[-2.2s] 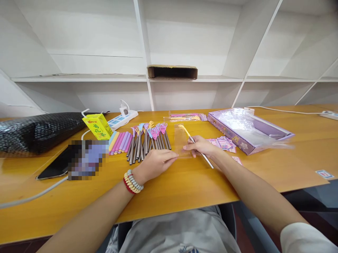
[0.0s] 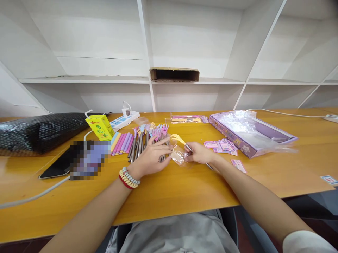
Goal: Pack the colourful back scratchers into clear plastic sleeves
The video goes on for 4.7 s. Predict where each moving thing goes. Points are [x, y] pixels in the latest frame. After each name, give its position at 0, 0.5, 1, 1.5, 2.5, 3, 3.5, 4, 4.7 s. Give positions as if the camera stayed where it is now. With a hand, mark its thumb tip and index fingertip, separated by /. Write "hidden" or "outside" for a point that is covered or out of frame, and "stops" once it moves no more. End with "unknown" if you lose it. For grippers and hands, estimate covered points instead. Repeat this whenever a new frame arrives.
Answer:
yellow-claw metal back scratcher: [192, 151] [192, 148] [192, 144] [187, 147] [190, 149] [187, 148] [184, 149] [184, 140] [183, 139]
clear plastic sleeve: [165, 144] [165, 143] [167, 144] [165, 148] [157, 144] [157, 144] [159, 142] [166, 130] [167, 134]
left hand: [170, 157]/[175, 155] [171, 153]/[171, 139] [178, 166]/[179, 148] [176, 163]/[181, 150] [161, 144]/[164, 138] [162, 145]/[166, 139] [165, 148]/[170, 139] [163, 141]/[152, 128] [174, 132]/[173, 132]
right hand: [187, 160]/[190, 153] [185, 153]/[188, 149] [181, 147]/[191, 148] [178, 160]/[186, 154] [184, 155]/[192, 155] [185, 150]/[184, 152] [182, 151]/[178, 142] [185, 144]/[183, 143] [181, 146]/[183, 138]

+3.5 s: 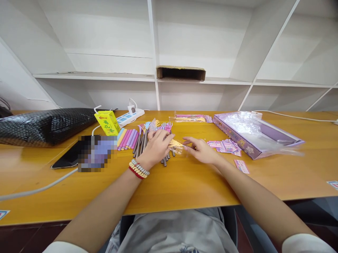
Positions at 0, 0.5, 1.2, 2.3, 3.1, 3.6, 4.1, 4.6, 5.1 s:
yellow-claw metal back scratcher: [187, 147] [188, 138] [187, 137] [171, 134] [213, 109] [217, 111] [190, 126] [195, 122] [194, 126]
clear plastic sleeve: [164, 139] [173, 127] [174, 130] [165, 130] [170, 128] [187, 147] [197, 150] [195, 146] [195, 146]
left hand: [169, 145]/[175, 137] [168, 138]/[157, 125] [179, 129]/[178, 130] [166, 125]/[165, 128] [172, 119]/[170, 116] [190, 146]/[188, 133] [189, 143]/[189, 137] [125, 126]/[125, 126] [125, 132]/[121, 132]
right hand: [186, 148]/[182, 140] [189, 142]/[187, 141] [186, 144]/[187, 136] [186, 148]/[187, 146] [220, 119]/[219, 131] [214, 121]/[212, 132] [193, 136]/[193, 141] [199, 130]/[199, 138] [199, 131]/[196, 137]

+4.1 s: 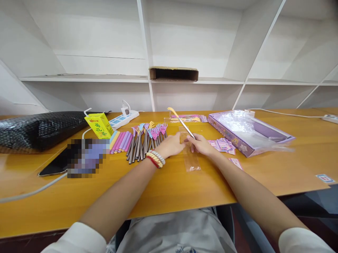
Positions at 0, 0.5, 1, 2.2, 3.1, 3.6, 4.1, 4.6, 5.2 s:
yellow-claw metal back scratcher: [184, 126] [188, 122] [188, 126] [185, 129] [206, 136] [204, 137] [204, 139] [181, 138] [180, 147]
yellow handle grip: [114, 141] hidden hidden hidden [167, 147] [169, 148] [177, 152] [158, 144] [159, 150]
left hand: [184, 144]/[183, 137] [118, 129]/[118, 129] [119, 135]/[114, 135] [121, 130]/[117, 135] [169, 150]/[172, 148] [170, 151]/[173, 151] [179, 155]/[181, 158] [162, 147]/[160, 150] [163, 152]/[164, 155]
right hand: [187, 136]/[187, 141] [193, 130]/[193, 137] [193, 131]/[190, 137] [189, 133]/[189, 140] [183, 147]/[183, 144] [187, 138]/[179, 140] [184, 144]/[174, 146] [197, 130]/[197, 123] [183, 146]/[189, 147]

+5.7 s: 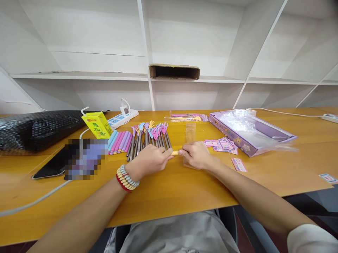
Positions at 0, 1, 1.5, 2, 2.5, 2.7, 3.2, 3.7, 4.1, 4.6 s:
yellow-claw metal back scratcher: [184, 152] [183, 149] [181, 131] [206, 128] [201, 137] [201, 137] [204, 126] [194, 130] [190, 132] [185, 142]
clear plastic sleeve: [191, 145] [191, 145] [191, 145] [191, 145] [191, 142] [191, 142] [188, 141] [165, 131] [146, 130] [151, 129]
yellow handle grip: [172, 153] [169, 151] [169, 138] [203, 144] [208, 149] [207, 150] [203, 137] [198, 140] [196, 141] hidden
left hand: [171, 157]/[170, 153] [166, 154]/[158, 155] [166, 143]/[163, 146] [192, 159]/[192, 152] [183, 159]/[186, 159] [184, 159]/[187, 160] [184, 147]/[179, 139] [167, 137]/[168, 131] [165, 131]/[163, 129] [158, 127]/[155, 130]
right hand: [180, 151]/[186, 155] [186, 151]/[186, 154] [190, 138]/[188, 136] [201, 131]/[200, 136] [195, 141]/[199, 147] [191, 143]/[196, 145] [190, 139]/[200, 138] [186, 147]/[198, 144] [185, 143]/[193, 146] [187, 146]/[192, 151]

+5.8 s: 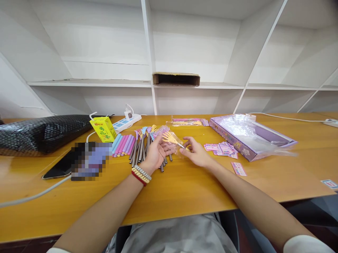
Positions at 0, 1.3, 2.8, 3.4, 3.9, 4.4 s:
yellow-claw metal back scratcher: [181, 145] [166, 139] [165, 137] [162, 138] [163, 138] [165, 137]
clear plastic sleeve: [165, 139] [162, 137] [158, 133] [158, 136] [160, 135] [162, 133]
left hand: [164, 133]/[170, 139] [163, 133]/[164, 136] [165, 134]/[167, 138] [158, 131]/[161, 135] [168, 136]/[170, 139] [178, 145]/[176, 143]
right hand: [181, 150]/[182, 140] [183, 151]/[185, 151] [182, 153]/[181, 141] [183, 155]/[183, 144] [181, 161]/[181, 146] [182, 162]/[179, 143]

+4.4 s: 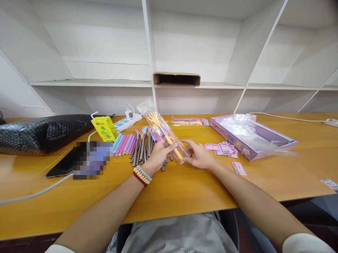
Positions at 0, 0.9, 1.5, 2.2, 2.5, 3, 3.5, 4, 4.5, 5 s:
yellow-claw metal back scratcher: [166, 136] [166, 136] [163, 136] [157, 135] [158, 135] [160, 134] [164, 135] [164, 136] [167, 135] [172, 129]
clear plastic sleeve: [163, 132] [164, 134] [162, 135] [156, 133] [157, 134] [158, 133] [160, 129] [160, 132] [164, 131] [169, 122]
yellow handle grip: [174, 148] [173, 146] [172, 144] [166, 142] [167, 143] [168, 144] [173, 146] [175, 146] [175, 146] [178, 142]
left hand: [178, 144]/[176, 142] [180, 147]/[176, 142] [178, 145]/[173, 139] [172, 139]/[167, 138] [174, 142]/[169, 139] [175, 142]/[171, 136] [181, 146]/[176, 142] [184, 152]/[175, 142] [185, 157]/[179, 144] [187, 156]/[184, 146]
right hand: [182, 161]/[180, 142] [183, 158]/[180, 142] [183, 156]/[181, 142] [186, 151]/[183, 152] [186, 153]/[182, 152] [185, 155]/[185, 154] [183, 152]/[184, 152] [184, 148]/[186, 148] [183, 155]/[184, 152] [182, 152]/[190, 153]

